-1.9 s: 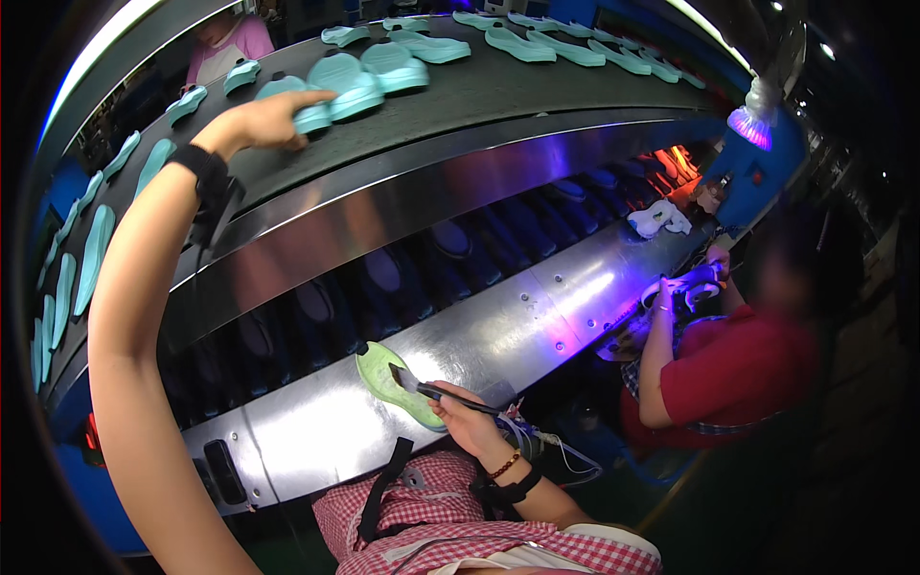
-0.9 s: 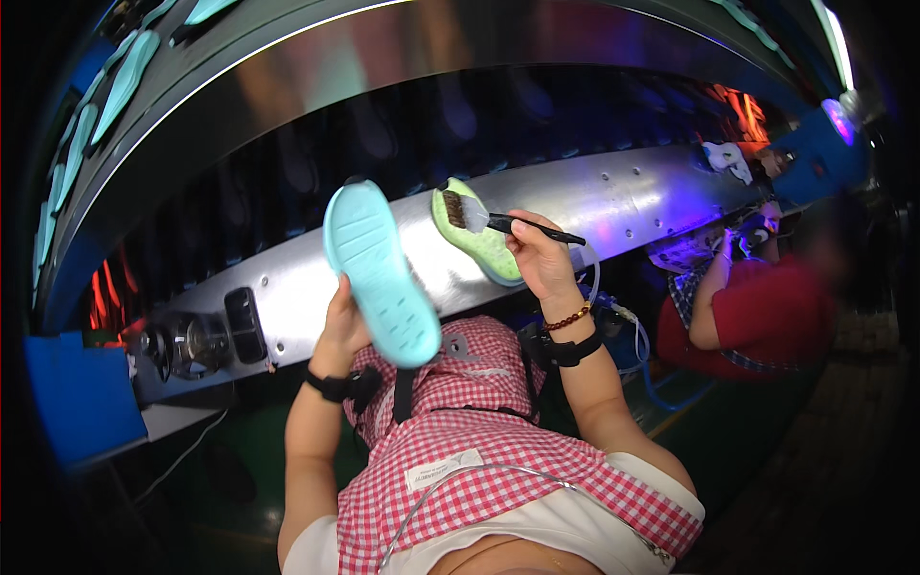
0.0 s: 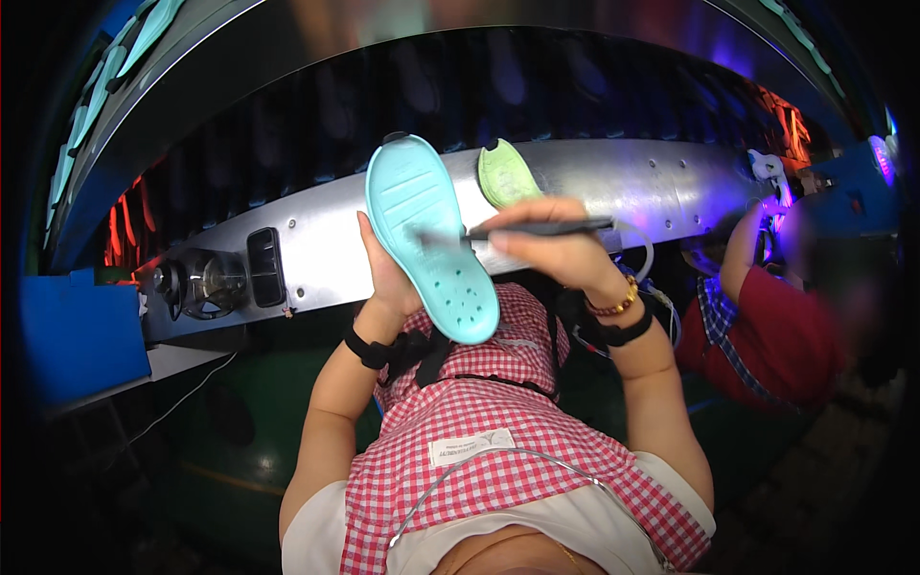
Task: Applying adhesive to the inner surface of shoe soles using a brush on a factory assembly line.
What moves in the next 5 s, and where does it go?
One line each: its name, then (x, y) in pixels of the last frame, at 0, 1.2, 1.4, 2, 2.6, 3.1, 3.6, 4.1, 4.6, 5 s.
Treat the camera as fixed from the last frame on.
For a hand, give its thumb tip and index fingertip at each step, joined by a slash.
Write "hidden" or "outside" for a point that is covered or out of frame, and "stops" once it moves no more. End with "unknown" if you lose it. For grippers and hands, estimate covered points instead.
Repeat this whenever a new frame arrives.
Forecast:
black-handled glue brush: (510, 230) (504, 252) (501, 255) (526, 314) (555, 293) (509, 266) (530, 319) (519, 319) (484, 310) (499, 260)
turquoise shoe sole: (428, 237) (346, 201) (348, 200) (482, 192) (458, 247) (418, 243) (392, 246) (355, 231) (377, 179) (388, 181)
left hand: (359, 211)/(434, 191) (263, 240)/(324, 155) (264, 224)/(339, 143) (400, 207)/(447, 198) (365, 225)/(416, 233) (329, 212)/(418, 184) (294, 229)/(383, 179) (249, 246)/(334, 167) (314, 233)/(381, 175) (307, 218)/(383, 171)
right hand: (493, 255)/(483, 234) (504, 275)/(490, 248) (503, 266)/(490, 244) (513, 339)/(492, 322) (549, 309)/(535, 298) (504, 277)/(492, 253) (503, 331)/(490, 319) (511, 342)/(490, 324) (481, 322)/(467, 304) (494, 270)/(482, 248)

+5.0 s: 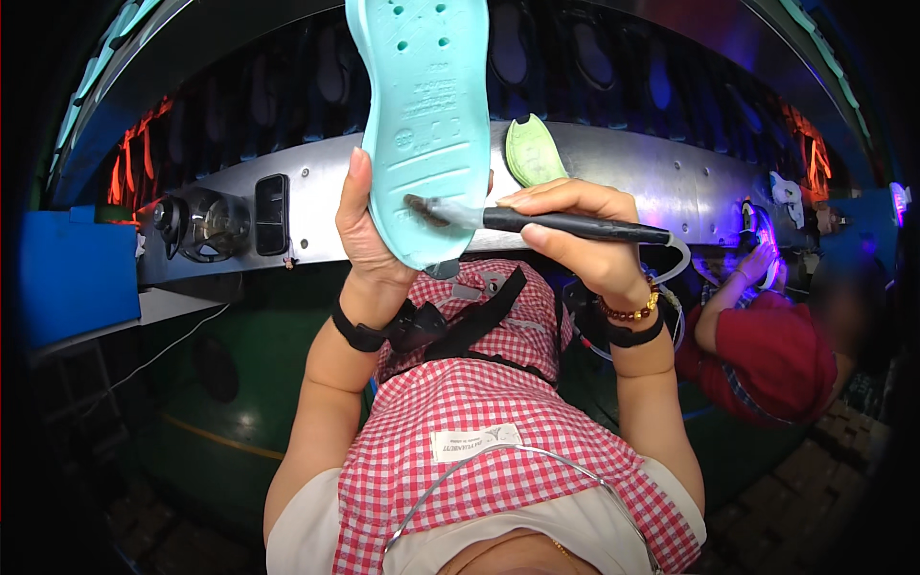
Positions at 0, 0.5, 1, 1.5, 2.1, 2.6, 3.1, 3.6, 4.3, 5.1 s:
black-handled glue brush: (535, 223) (542, 262) (577, 264) (575, 253) (575, 179) (625, 213) (619, 176) (623, 197) (588, 189) (595, 193)
turquoise shoe sole: (427, 126) (504, 150) (494, 221) (480, 199) (497, 179) hidden hidden hidden hidden hidden
left hand: (335, 152)/(422, 117) (419, 137)/(475, 142) (454, 183)/(482, 198) (432, 176)/(464, 182) (451, 178)/(488, 177) outside (763, 198)/(763, 200) (744, 148)/(745, 136) unknown
right hand: (528, 232)/(519, 208) (537, 281)/(526, 261) (570, 272)/(545, 265) (570, 275)/(549, 253) (559, 164)/(564, 140) (625, 216)/(613, 196) (606, 169)/(602, 159) (608, 201)/(602, 191) (594, 190)/(583, 178) (600, 195)/(591, 184)

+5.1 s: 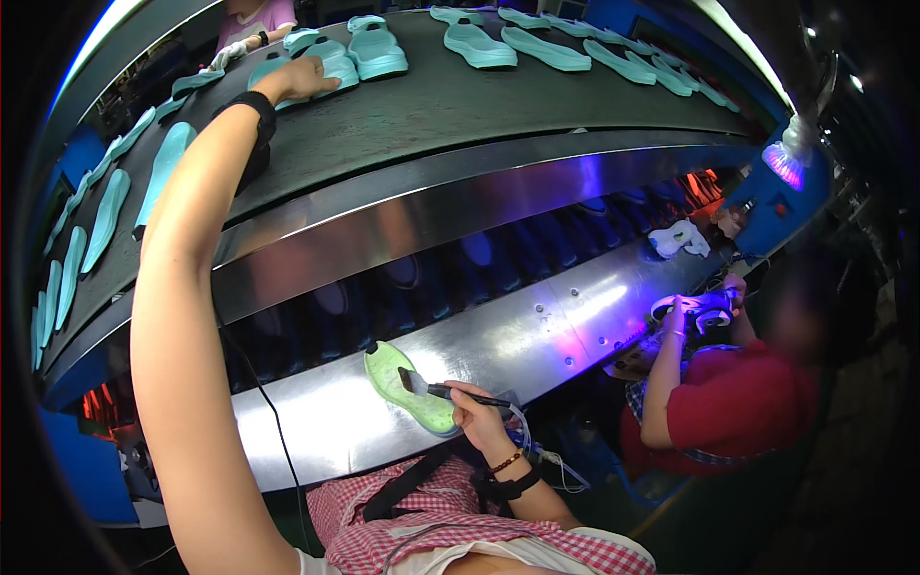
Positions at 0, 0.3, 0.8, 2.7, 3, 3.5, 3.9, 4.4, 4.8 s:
black-handled glue brush: (451, 392) (447, 397) (453, 390) (357, 463) (361, 475) (368, 488) (371, 502) (384, 481) (376, 478)
turquoise shoe sole: (276, 76) (362, 69) (203, 311) (275, 436) (255, 432) (309, 411) (347, 461) (329, 468) (315, 463)
left hand: (343, 81)/(315, 79) (399, 82)/(391, 75) (140, 344)/(148, 304) (227, 443)/(254, 398) (207, 450)/(235, 394) (274, 436)/(308, 417) (305, 457)/(339, 446) (264, 457)/(296, 450) (258, 432)/(306, 412)
right hand: (455, 393)/(446, 385) (451, 399)/(444, 389) (456, 390)/(453, 381) (356, 476)/(340, 460) (367, 484)/(352, 471) (362, 496)/(347, 481) (381, 510)/(362, 505) (392, 494)/(373, 488) (383, 489)/(369, 474)

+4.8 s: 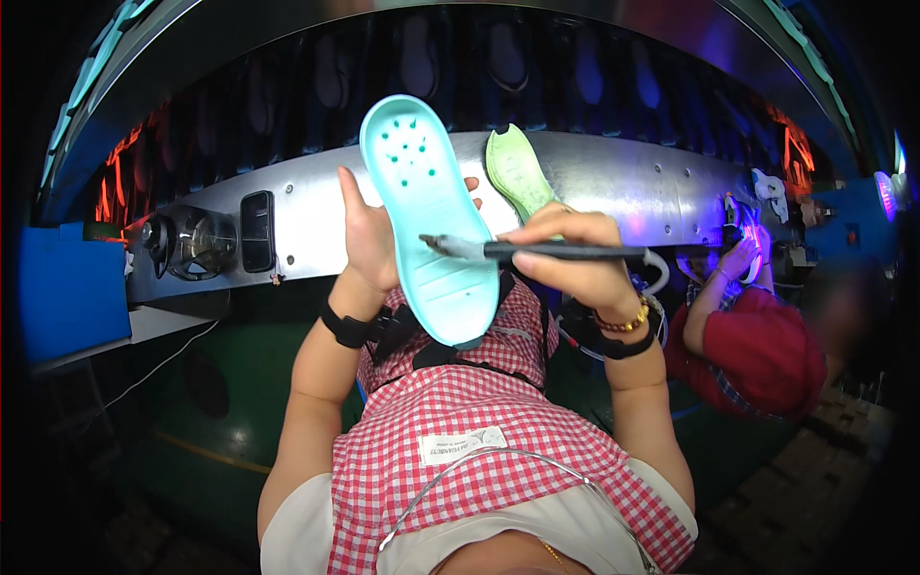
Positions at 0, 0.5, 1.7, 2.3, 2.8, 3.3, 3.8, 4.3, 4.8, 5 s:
black-handled glue brush: (526, 250) (538, 264) (496, 281) (519, 288) (548, 280) (550, 269) (488, 207) (517, 182) (533, 162) (509, 148)
turquoise shoe sole: (431, 220) (420, 213) (405, 148) (485, 172) (480, 239) (443, 209) (469, 188) (455, 184) (439, 181) (448, 188)
left hand: (353, 169)/(437, 153) (327, 180)/(415, 145) (330, 180)/(408, 143) (393, 158)/(449, 163) (436, 208)/(464, 216) (398, 191)/(429, 193) (437, 196)/(456, 180) (415, 188)/(440, 174) (387, 183)/(438, 176) (406, 187)/(449, 180)
right hand: (528, 268)/(519, 242) (512, 294)/(497, 269) (496, 279)/(481, 259) (520, 308)/(506, 291) (549, 300)/(522, 293) (541, 286)/(521, 264) (464, 221)/(465, 222) (496, 185)/(494, 181) (518, 168)/(512, 153) (495, 154)/(499, 133)

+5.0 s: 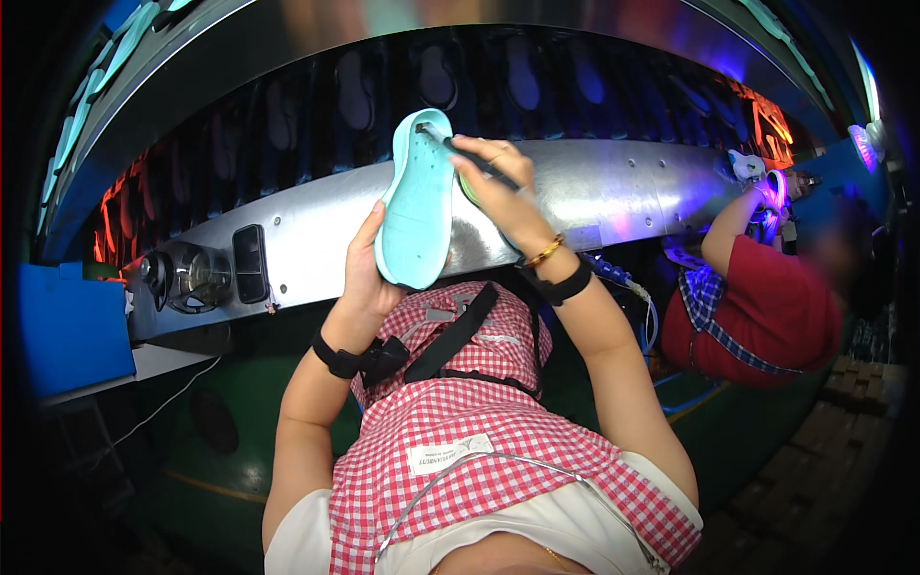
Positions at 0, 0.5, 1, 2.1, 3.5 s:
black-handled glue brush: (470, 157) (443, 210) (431, 262) (448, 288) (605, 167)
turquoise shoe sole: (418, 201) (424, 216) (396, 185) (423, 196) (321, 103)
left hand: (380, 204)/(419, 194) (403, 212)/(429, 203) (358, 195)/(395, 189) (369, 208)/(415, 197) (240, 147)/(312, 106)
right hand: (457, 164)/(459, 145) (433, 219)/(436, 185) (438, 278)/(423, 249) (458, 297)/(445, 282) (647, 198)/(626, 173)

